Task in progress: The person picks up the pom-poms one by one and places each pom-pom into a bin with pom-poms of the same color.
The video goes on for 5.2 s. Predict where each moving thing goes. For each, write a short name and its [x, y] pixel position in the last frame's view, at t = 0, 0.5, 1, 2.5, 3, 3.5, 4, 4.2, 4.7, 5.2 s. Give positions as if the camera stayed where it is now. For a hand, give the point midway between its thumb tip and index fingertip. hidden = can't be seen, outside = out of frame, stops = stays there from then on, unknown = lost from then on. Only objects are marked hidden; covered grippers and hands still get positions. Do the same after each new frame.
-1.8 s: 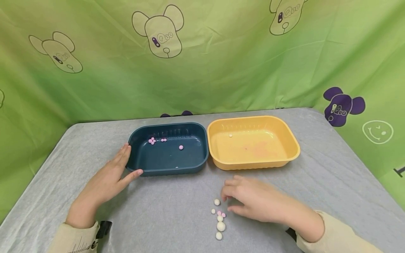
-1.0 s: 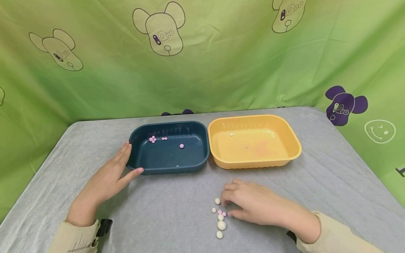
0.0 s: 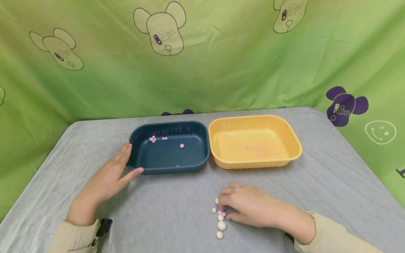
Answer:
small pink pom-pom: [223, 214] [222, 215] [220, 216] [222, 215] [220, 212] [220, 207] [217, 206] [215, 203] [212, 199] [210, 194]
right hand: [236, 218] [234, 220] [231, 220] [234, 217] [233, 214] [233, 209] [230, 208] [227, 205] [224, 200] [222, 196]

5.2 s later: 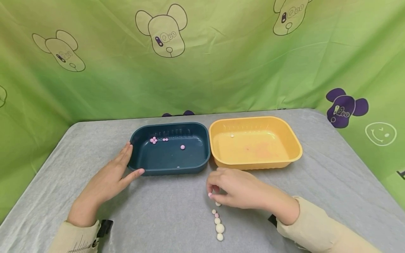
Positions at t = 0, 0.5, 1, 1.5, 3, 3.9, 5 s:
small pink pom-pom: [210, 195] [208, 190] [205, 183] [202, 178] [196, 163] [196, 153] hidden
right hand: [223, 196] [221, 192] [217, 185] [215, 180] [208, 164] [206, 153] [208, 158]

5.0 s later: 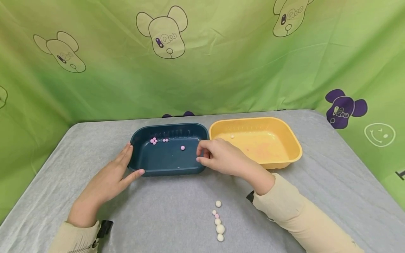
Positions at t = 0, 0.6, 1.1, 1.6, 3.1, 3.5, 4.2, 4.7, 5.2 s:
right hand: [208, 159] [212, 163] [216, 169] [220, 176] [232, 197] [233, 202] [233, 210] [233, 216] [230, 219]

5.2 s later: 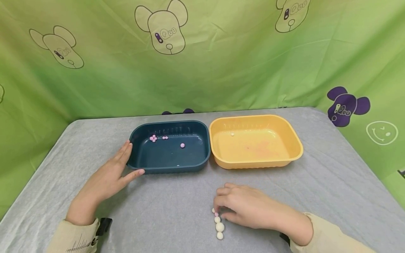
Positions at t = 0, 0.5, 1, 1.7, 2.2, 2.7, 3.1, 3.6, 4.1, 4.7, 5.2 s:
small pink pom-pom: [216, 214] [216, 214] [218, 214] [221, 214] [225, 214] [226, 210] [224, 208] [224, 204] [222, 200] [218, 192] [214, 187]
right hand: [231, 217] [229, 219] [230, 219] [233, 220] [238, 215] [238, 212] [236, 209] [235, 205] [234, 201] [230, 194] [226, 188]

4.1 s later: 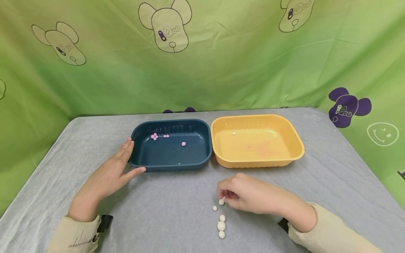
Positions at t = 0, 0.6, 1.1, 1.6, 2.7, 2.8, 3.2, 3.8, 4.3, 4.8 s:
small pink pom-pom: [224, 199] [220, 191] [216, 185] [213, 181] [202, 166] [201, 166] [197, 162] [193, 157] hidden hidden
right hand: [235, 200] [231, 193] [228, 187] [224, 182] [213, 168] [212, 167] [208, 163] [203, 158] stops

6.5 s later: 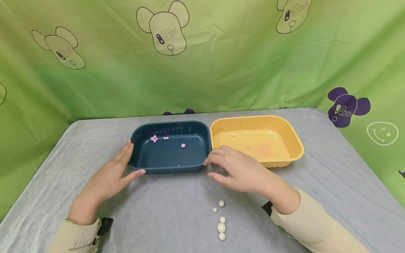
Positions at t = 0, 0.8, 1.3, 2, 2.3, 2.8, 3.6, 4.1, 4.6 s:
right hand: [218, 170] [232, 173] [243, 167] [265, 157] [272, 154] [292, 146] [307, 143] [303, 146] [301, 147]

